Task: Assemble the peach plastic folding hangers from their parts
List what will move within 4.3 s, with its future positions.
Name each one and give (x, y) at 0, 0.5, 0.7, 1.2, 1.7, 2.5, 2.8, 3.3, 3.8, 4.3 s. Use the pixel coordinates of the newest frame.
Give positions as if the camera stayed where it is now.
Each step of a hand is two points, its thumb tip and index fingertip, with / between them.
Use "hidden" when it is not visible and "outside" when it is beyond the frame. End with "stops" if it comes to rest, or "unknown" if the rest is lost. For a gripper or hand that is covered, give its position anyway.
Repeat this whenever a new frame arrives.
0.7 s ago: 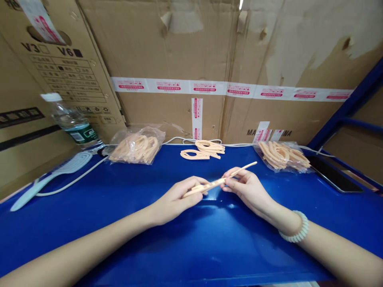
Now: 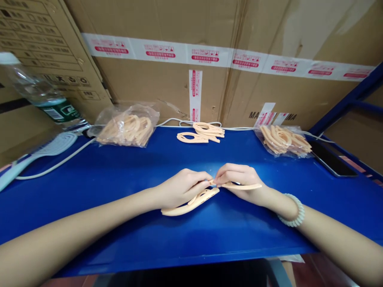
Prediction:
peach folding hanger: (194, 201) (193, 204) (190, 189) (195, 177) (196, 177) (202, 170) (201, 168) (196, 166) (195, 166) (192, 164)
small peach hanger end piece: (241, 187) (247, 214) (246, 162) (237, 157) (240, 155) stops
curved peach hanger arm: hidden hidden hidden hidden hidden (234, 155) (248, 167) (242, 169) (225, 158) (227, 161)
left hand: (210, 181)/(214, 187) (209, 183)/(208, 194) (209, 169)/(210, 176) (198, 162)/(203, 155) (199, 164)/(205, 154) (207, 162)/(210, 167) (205, 160)/(204, 174) (201, 153)/(196, 170) (201, 154)/(196, 171) (200, 153)/(193, 170)
right hand: (221, 184)/(216, 187) (221, 195)/(220, 200) (233, 163)/(225, 168) (240, 160)/(235, 152) (228, 169)/(221, 155) (218, 180)/(216, 184) (223, 176)/(223, 185) (214, 188)/(219, 193) (226, 174)/(219, 181) (237, 165)/(233, 160)

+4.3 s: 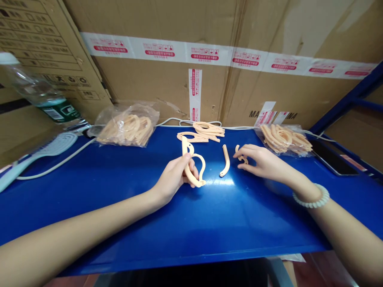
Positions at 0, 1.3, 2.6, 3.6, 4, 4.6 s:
peach folding hanger: (192, 163) (192, 165) (197, 169) (201, 166) (198, 183) (203, 178)
small peach hanger end piece: hidden hidden hidden (228, 174) (228, 197) (228, 195)
peach hanger hook: hidden hidden hidden (203, 192) (196, 203) (195, 202)
left hand: (199, 153)/(193, 170) (197, 154)/(193, 171) (202, 164)/(203, 161) (200, 167)/(205, 159) (204, 177)/(208, 173) (207, 178)/(196, 183)
right hand: (237, 164)/(233, 159) (229, 169)/(225, 172) (219, 186)/(202, 176) (223, 165)/(217, 158) (216, 182)/(214, 187) (214, 180)/(220, 194)

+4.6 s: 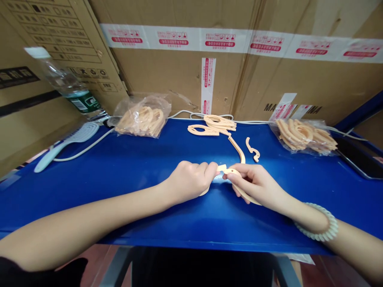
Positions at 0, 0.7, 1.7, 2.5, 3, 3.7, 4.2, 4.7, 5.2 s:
peach folding hanger: (214, 171) (204, 175) (201, 163) (209, 155) (198, 159) (192, 159) (203, 153) (203, 151) (200, 149)
small peach hanger end piece: (241, 189) (241, 166) (249, 145) (249, 145) (249, 145) (249, 145) (249, 145) (249, 145) (248, 150)
peach hanger hook: (205, 193) (204, 192) (213, 157) (236, 158) (237, 164) (237, 147) (224, 155) (217, 152) (217, 152)
left hand: (217, 171)/(206, 175) (213, 165)/(211, 170) (198, 143)/(195, 143) (222, 183)/(225, 177) (217, 181)/(216, 185) (220, 182)/(217, 187) (217, 179)/(220, 181) (210, 173)/(210, 176) (219, 184)/(224, 168)
right hand: (225, 174)/(231, 188) (237, 168)/(233, 173) (241, 164)/(228, 156) (224, 184)/(229, 180) (222, 189)/(228, 186) (229, 171)/(226, 169) (230, 170)/(226, 170) (231, 171)/(219, 165) (253, 163)/(248, 160)

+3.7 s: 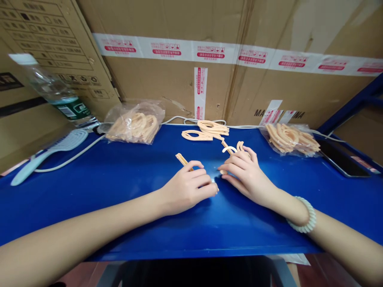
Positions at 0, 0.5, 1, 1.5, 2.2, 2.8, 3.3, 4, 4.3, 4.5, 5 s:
peach folding hanger: (186, 163) (196, 157) (197, 155) (194, 154) (194, 154) (195, 149) (194, 151) stops
small peach hanger end piece: (242, 147) (242, 147) (242, 147) (244, 151) (252, 147) stops
curved peach hanger arm: (228, 149) (228, 149) (228, 149) (228, 149) (228, 149) (228, 149) (228, 149) (233, 154) (231, 151) (232, 152) (236, 153)
small peach hanger end piece: (238, 147) (238, 147) (238, 147) (240, 153) (247, 148) stops
peach hanger hook: (229, 151) (218, 159) (211, 156) (210, 156) (210, 154) (213, 154) (212, 153) (218, 152) stops
left hand: (215, 186)/(212, 191) (211, 183)/(214, 185) (205, 177)/(205, 180) (214, 187)/(218, 171) (206, 181)/(211, 171) (197, 173)/(205, 172) (200, 175)/(206, 175) stops
right hand: (223, 174)/(220, 172) (224, 173)/(220, 173) (225, 174)/(213, 168) (245, 165)/(241, 162) (223, 183)/(212, 170) (220, 183)/(211, 169) (231, 173)/(218, 165) (236, 170)/(229, 167) (234, 168)/(231, 168) (236, 168)/(233, 168) (240, 166)/(234, 162)

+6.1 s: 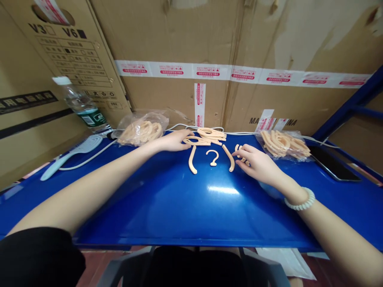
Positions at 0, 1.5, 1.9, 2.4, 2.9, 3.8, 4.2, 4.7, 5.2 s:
peach folding hanger: (191, 160) (191, 160) (193, 152) (187, 148) (187, 145) (184, 148) stops
peach folding hanger: (199, 141) (213, 170) (235, 146) (236, 145) (231, 150) (202, 171) (201, 167) (199, 181) (191, 192)
small peach hanger end piece: hidden hidden hidden hidden hidden hidden (239, 140) (233, 164) (232, 174)
left hand: (191, 144)/(195, 138) (210, 179)/(213, 163) (198, 178)/(201, 164) (205, 184)/(204, 160) (202, 174)/(204, 158) (197, 163)/(196, 165) (192, 158)/(191, 163) (204, 175)/(203, 181) (207, 179)/(208, 187)
right hand: (238, 160)/(232, 158) (219, 168)/(216, 164) (244, 143)/(245, 148) (247, 143)/(248, 149) (245, 146)/(246, 154) (218, 168)/(222, 178) (230, 154)/(233, 156) (217, 172)/(216, 172) (217, 176)/(210, 177)

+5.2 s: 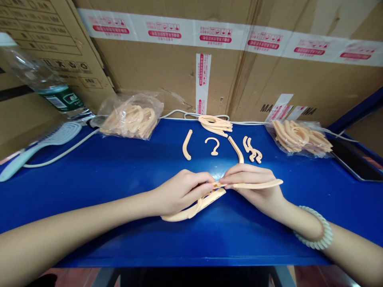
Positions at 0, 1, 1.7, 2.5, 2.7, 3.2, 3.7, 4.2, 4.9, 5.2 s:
peach folding hanger: (196, 205) (188, 189) (192, 184) (202, 177) (208, 174) (205, 172) stops
small peach hanger end piece: (254, 185) (277, 151) (261, 154) (259, 151) stops
curved peach hanger arm: hidden hidden hidden hidden (217, 161) (249, 167) (252, 166) (235, 147) (231, 150) (232, 151)
left hand: (215, 185)/(216, 193) (212, 168)/(208, 183) (205, 159)/(208, 166) (196, 144)/(209, 152) (214, 175)/(215, 172) (213, 171)/(211, 179) (213, 167)/(207, 179) (210, 163)/(206, 175) stops
right hand: (230, 183)/(220, 183) (257, 149)/(247, 147) (259, 150)/(256, 138) (216, 201)/(210, 199) (217, 195)/(216, 196) (219, 187)/(226, 193) (222, 188)/(225, 196) (232, 170)/(225, 172) (237, 168)/(230, 163) (243, 166)/(233, 165)

